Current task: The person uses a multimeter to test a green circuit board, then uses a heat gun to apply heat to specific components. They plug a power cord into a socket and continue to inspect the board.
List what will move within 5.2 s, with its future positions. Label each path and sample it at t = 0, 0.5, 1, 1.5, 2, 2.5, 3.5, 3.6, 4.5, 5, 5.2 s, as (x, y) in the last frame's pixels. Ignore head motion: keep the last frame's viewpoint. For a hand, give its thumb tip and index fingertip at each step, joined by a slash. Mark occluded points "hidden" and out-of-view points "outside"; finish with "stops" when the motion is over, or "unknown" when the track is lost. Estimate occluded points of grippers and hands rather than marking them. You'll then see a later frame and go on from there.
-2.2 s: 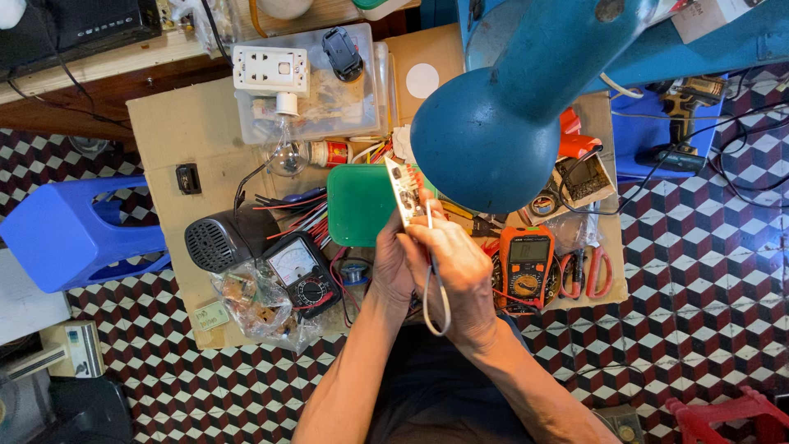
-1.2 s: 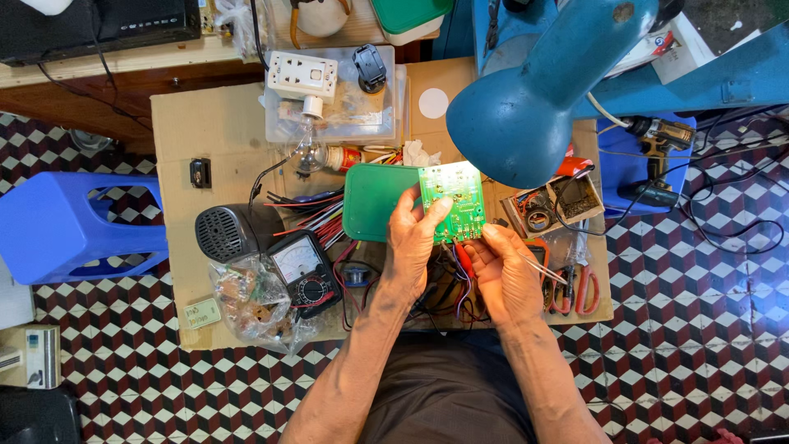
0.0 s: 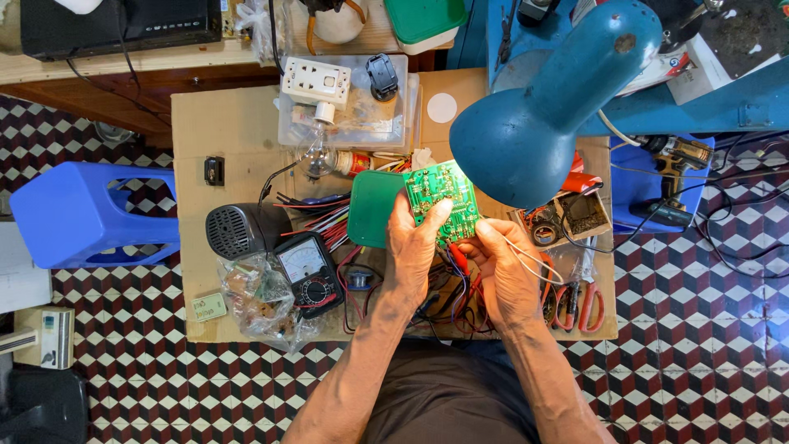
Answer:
green circuit board: (443, 202) (440, 203) (438, 206) (438, 209) (436, 210) (437, 209) (440, 208) (441, 207) (481, 209) stops
short white wire: (536, 265) (536, 267) (534, 269) (535, 268) (535, 267) (535, 266) (535, 265) (535, 265) (588, 257) (593, 248) (592, 248)
left hand: (446, 204)/(438, 181) (445, 206)/(436, 189) (442, 208)/(433, 190) (438, 210)/(434, 190) (438, 211)/(434, 188) (438, 217)/(434, 194) (440, 218)/(439, 194) (442, 215)/(441, 195) (480, 198)/(481, 180) stops
right hand: (487, 227)/(482, 224) (486, 229)/(479, 226) (485, 231)/(478, 229) (482, 230)/(479, 229) (483, 229)/(480, 229) (482, 230)/(480, 230) (483, 230)/(481, 232) (484, 228)/(482, 230) (522, 217)/(526, 211) stops

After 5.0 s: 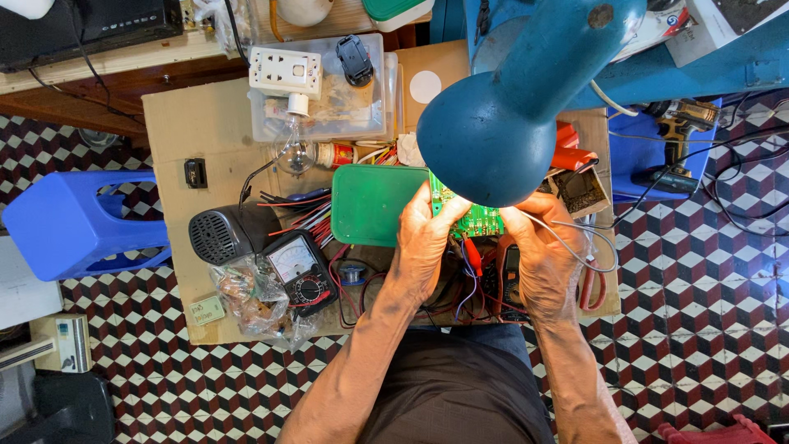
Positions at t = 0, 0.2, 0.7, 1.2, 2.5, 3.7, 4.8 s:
green circuit board: (465, 210) (463, 210) (456, 202) (456, 201) (451, 201) stops
short white wire: (583, 244) (582, 244) (575, 244) (571, 240) (562, 239) (561, 249) (553, 256)
left hand: (465, 195)/(466, 174) (464, 197)/(466, 175) (460, 198)/(461, 179) (460, 201)/(460, 182) (454, 202)/(457, 180) (463, 206)/(457, 177) (458, 207)/(452, 182)
right hand: (505, 212)/(511, 203) (503, 216)/(509, 207) (499, 213)/(505, 206) (499, 212)/(502, 206) (493, 218)/(494, 212) (491, 223)/(494, 216) (488, 225)/(486, 213)

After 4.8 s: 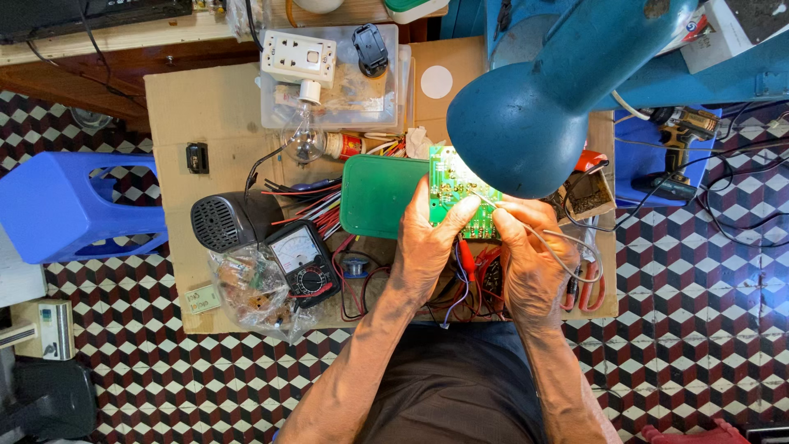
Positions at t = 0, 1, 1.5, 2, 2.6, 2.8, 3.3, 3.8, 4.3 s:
green circuit board: (464, 194) (466, 196) (450, 196) (459, 192) (439, 191) (444, 191) (448, 195) (459, 195) (461, 197)
short white wire: (567, 253) (572, 248) (575, 233) (547, 275) (451, 309) (432, 312) (454, 327) (567, 353) (552, 332)
left hand: (473, 200)/(467, 176) (472, 203)/(468, 174) (454, 200)/(448, 177) (457, 221)/(442, 199) (442, 229)/(441, 202) (431, 222)/(435, 198) (425, 216)/(435, 197) (427, 218)/(441, 196) (426, 218)/(443, 204)
right hand: (501, 220)/(501, 208) (502, 220)/(503, 212) (517, 230)/(503, 212) (481, 235)/(484, 220) (443, 253)/(445, 233) (431, 258)/(434, 234) (451, 267)/(452, 241) (548, 277)/(522, 245) (525, 257)/(520, 237)

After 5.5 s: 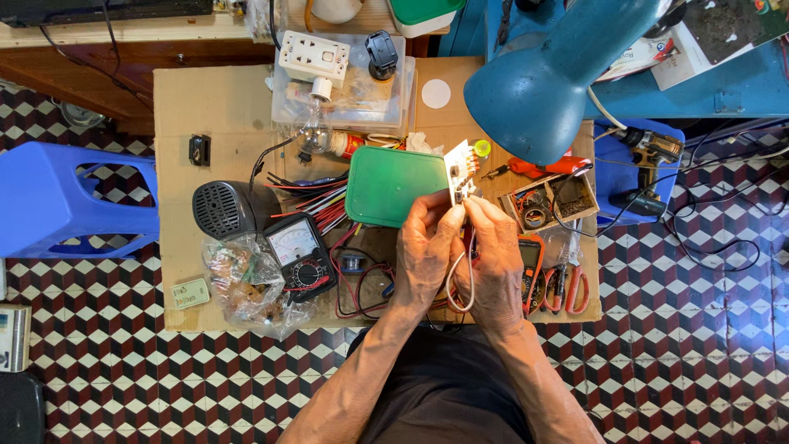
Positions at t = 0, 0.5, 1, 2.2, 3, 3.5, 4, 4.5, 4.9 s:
green circuit board: (460, 174) (470, 189) (467, 194) (468, 186) (490, 183) (486, 182) (467, 185) (405, 184) (414, 172)
short white wire: (460, 279) (550, 261) (559, 257) (587, 218) (596, 197) (588, 195) (600, 192) (563, 197) (453, 207)
left hand: (457, 210)/(456, 191) (479, 226)/(475, 197) (463, 200)/(467, 177) (471, 187)/(469, 173) (491, 180)/(483, 160) (486, 179)/(477, 160) (467, 186)/(459, 165) (408, 185)/(397, 179) (395, 185)/(380, 171)
right hand: (457, 236)/(469, 200) (496, 224)/(486, 197) (501, 224)/(487, 197) (513, 199)/(519, 189) (521, 187)/(518, 178) (516, 187)/(512, 177) (538, 176)/(519, 170) (511, 202)/(502, 195) (454, 245)/(451, 249)

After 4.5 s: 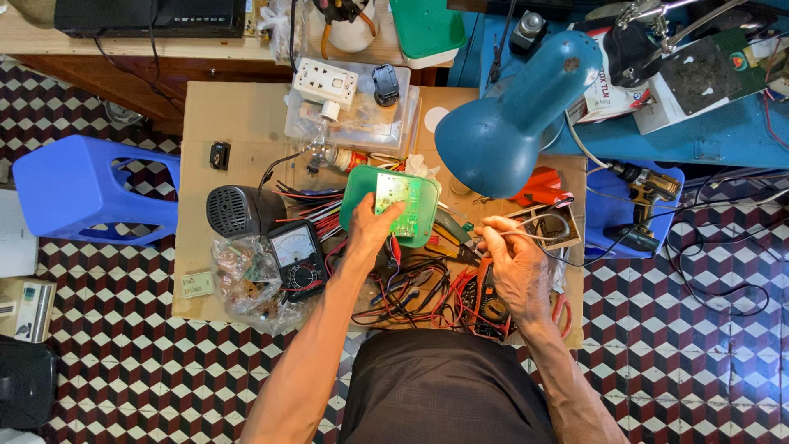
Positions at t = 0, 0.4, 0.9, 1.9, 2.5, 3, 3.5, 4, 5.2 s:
short white wire: (538, 231) (438, 230) (341, 221) (327, 219) (314, 180) (324, 184) stops
orange soldering gun: (540, 187) (540, 187) (540, 187) (573, 186) (612, 287) (542, 262) (542, 264) (543, 262) (578, 272)
left hand: (401, 206)/(392, 199) (386, 206)/(375, 192) (366, 227)/(381, 224) (363, 227)/(369, 215) (362, 196)/(362, 183) (372, 202)/(376, 196) (366, 199)/(373, 194) stops
right hand: (489, 231)/(482, 224) (435, 266)/(432, 269) (510, 262)/(503, 272) (589, 211)/(579, 206) (558, 290)/(560, 288) (535, 286)/(555, 271) (533, 288)/(558, 273) (534, 286)/(554, 276) (537, 280)/(538, 295)

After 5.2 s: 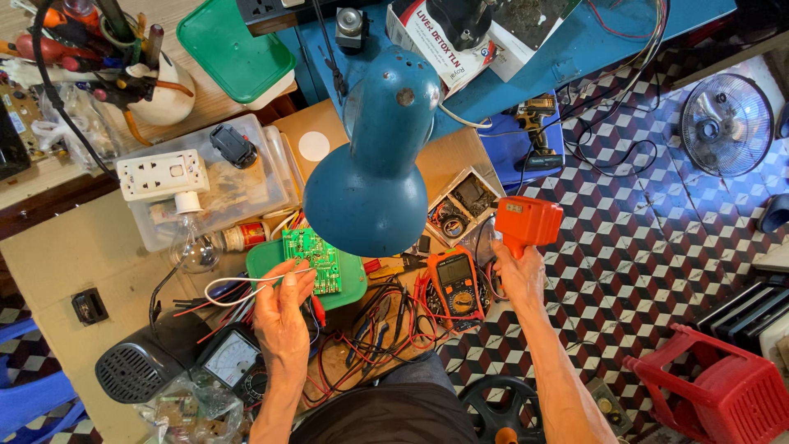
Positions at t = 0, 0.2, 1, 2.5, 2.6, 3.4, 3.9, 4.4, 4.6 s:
short white wire: (235, 287) (235, 287) (298, 244) (297, 246) (298, 246) (313, 245) stops
orange soldering gun: (528, 222) (520, 218) (444, 280) (432, 276) stops
left hand: (288, 277)/(294, 263) (291, 277)/(296, 263) (328, 249)/(326, 242) (329, 250)/(327, 241) stops
right hand: (495, 244)/(503, 253) (493, 243)/(502, 249) (405, 303)/(412, 288) (393, 299)/(400, 286) (394, 299)/(400, 286) (391, 299)/(398, 288) stops

